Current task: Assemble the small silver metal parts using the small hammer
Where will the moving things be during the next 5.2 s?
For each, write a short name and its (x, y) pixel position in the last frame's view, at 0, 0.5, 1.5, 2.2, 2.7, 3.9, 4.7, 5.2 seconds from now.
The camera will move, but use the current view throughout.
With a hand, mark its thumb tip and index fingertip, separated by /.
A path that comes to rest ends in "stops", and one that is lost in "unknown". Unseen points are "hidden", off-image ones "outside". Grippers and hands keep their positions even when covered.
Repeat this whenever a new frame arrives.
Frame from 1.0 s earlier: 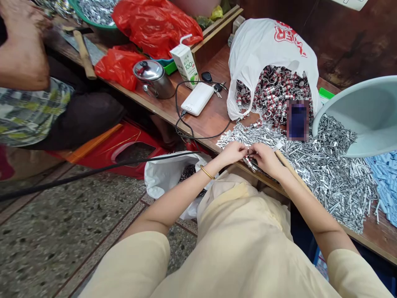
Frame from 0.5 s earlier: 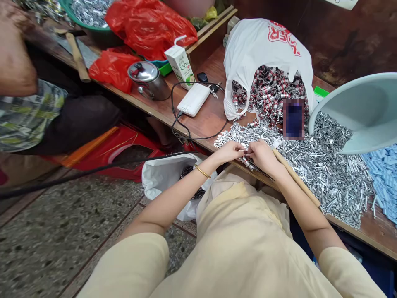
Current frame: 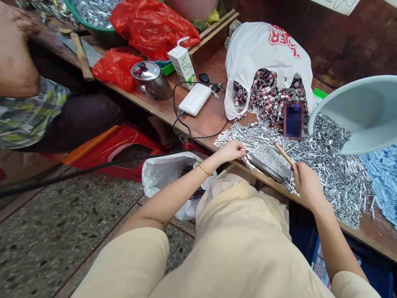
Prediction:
small wooden-handled hammer: (297, 168) (285, 175) (286, 176) (289, 179) (293, 177) stops
red and silver metal assembly: (246, 160) (246, 160) hidden (235, 164) hidden hidden hidden hidden
red and silver metal assembly: hidden hidden hidden hidden hidden (245, 141) (249, 154) (253, 159)
right hand: (290, 169)/(287, 166) (279, 177)/(269, 163) (281, 177)/(271, 164) (289, 181)/(285, 169) (290, 178)/(286, 166) (309, 162)/(309, 163) (311, 160)/(309, 161) (294, 157)/(293, 156)

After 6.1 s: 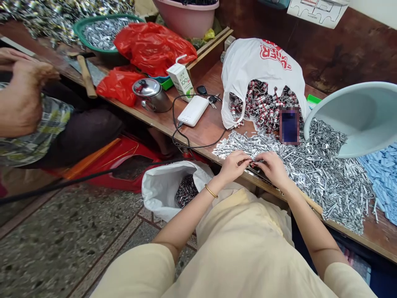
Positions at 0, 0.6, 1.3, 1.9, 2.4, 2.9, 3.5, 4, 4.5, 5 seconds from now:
red and silver metal assembly: (252, 163) (253, 163) (250, 163) (255, 167) (257, 181) (249, 174) (246, 168) stops
small silver metal lever: (255, 161) (256, 161) (253, 163) (259, 165) (260, 181) hidden hidden hidden hidden hidden
left hand: (250, 161)/(253, 162) (249, 164)/(252, 162) (248, 164)/(251, 160) (251, 169)/(258, 168) (252, 181)/(260, 182) (250, 170)/(248, 170) (246, 164)/(244, 164) stops
right hand: (256, 162)/(254, 163) (258, 159)/(255, 161) (254, 160)/(250, 163) (260, 168)/(257, 165) (261, 183)/(257, 180) (293, 168)/(289, 171) (300, 164)/(301, 165) (271, 160)/(268, 160) (258, 158)/(258, 160) (250, 160)/(247, 164)

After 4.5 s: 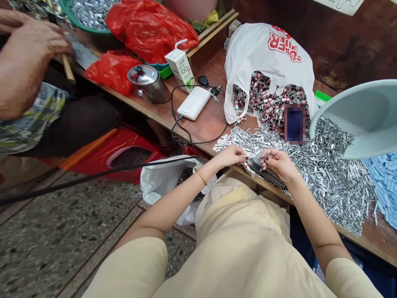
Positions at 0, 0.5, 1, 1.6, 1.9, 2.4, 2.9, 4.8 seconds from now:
right hand: (262, 158)/(261, 159) (252, 158)/(249, 162) (252, 158)/(248, 161) (252, 158)/(249, 161) (252, 158)/(249, 161) (249, 157)/(248, 158) (255, 159)/(256, 156) (277, 180)/(270, 168)

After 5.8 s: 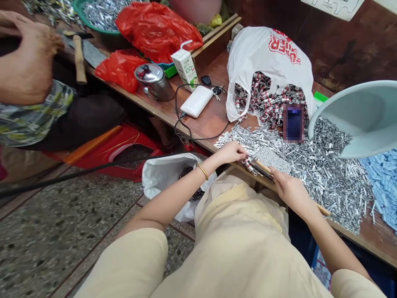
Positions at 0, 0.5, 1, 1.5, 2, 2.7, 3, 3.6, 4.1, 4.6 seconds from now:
small wooden-handled hammer: (289, 185) (302, 179) stops
red and silver metal assembly: (248, 165) (253, 158) (255, 157) (253, 157) (257, 160) (257, 162) (260, 163) (265, 165) (247, 164) (244, 162)
small silver metal lever: hidden hidden hidden hidden (291, 158) (273, 161) (265, 162) (269, 165) hidden hidden
left hand: (245, 158)/(244, 162) (249, 155)/(255, 155) (251, 163)/(253, 161) (250, 154)/(250, 155) (254, 160)/(255, 160) (256, 161)/(258, 161) (257, 161)/(261, 161) (261, 162)/(263, 163) (247, 158)/(244, 158) (246, 157)/(242, 159)
right hand: (276, 179)/(270, 168) (276, 177)/(276, 166) (311, 168)/(310, 170) (312, 163)/(308, 162) (294, 158)/(290, 157) (263, 161)/(256, 163) (266, 162)/(263, 160) (268, 167)/(267, 165) (310, 165)/(308, 168) (307, 162)/(307, 162)

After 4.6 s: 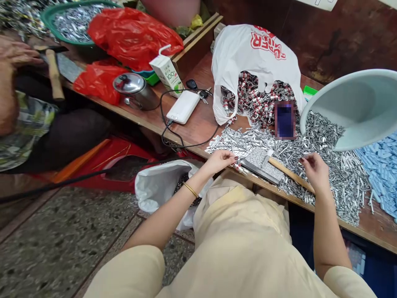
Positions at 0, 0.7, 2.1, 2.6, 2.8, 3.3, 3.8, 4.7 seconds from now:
small wooden-handled hammer: (294, 176) (294, 176) (294, 176) (294, 177) (289, 175) (281, 181) (279, 185) (291, 181)
red and silver metal assembly: (237, 166) (240, 165) (239, 165) (239, 167) (241, 166) (241, 166) (238, 166) (246, 164)
right hand: (301, 159)/(301, 160) (245, 163)/(241, 164) (243, 167)/(237, 165) (285, 170)/(286, 167) (278, 170)/(274, 165) (267, 175)/(257, 163) (266, 176)/(256, 164) (277, 170)/(271, 161)

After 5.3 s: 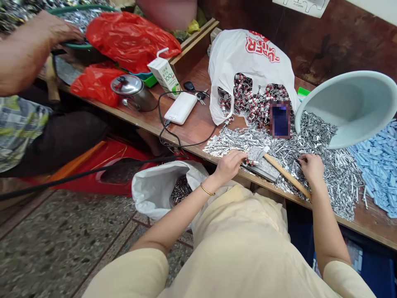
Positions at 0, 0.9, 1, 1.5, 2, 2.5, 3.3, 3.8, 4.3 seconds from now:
red and silver metal assembly: (249, 162) (249, 161) (249, 162) (246, 163) (247, 164) (249, 168) (251, 175) (252, 179) (256, 172)
small silver metal lever: hidden (302, 156) (300, 154) (249, 161) (250, 162) (252, 165) (254, 175) (255, 179) (262, 173)
left hand: (241, 160)/(248, 157) (244, 160)/(247, 161) (244, 160)/(248, 159) (246, 163)/(245, 156) (246, 163)/(247, 161) (246, 166)/(248, 170) (249, 176)/(248, 181) (251, 179)/(249, 186) (255, 170)/(255, 172)
right hand: (300, 158)/(299, 160) (304, 156)/(298, 156) (299, 157)/(294, 155) (252, 160)/(247, 163) (252, 160)/(248, 164) (255, 166)/(250, 166) (256, 178)/(249, 175) (257, 181)/(251, 179) (260, 173)/(258, 173)

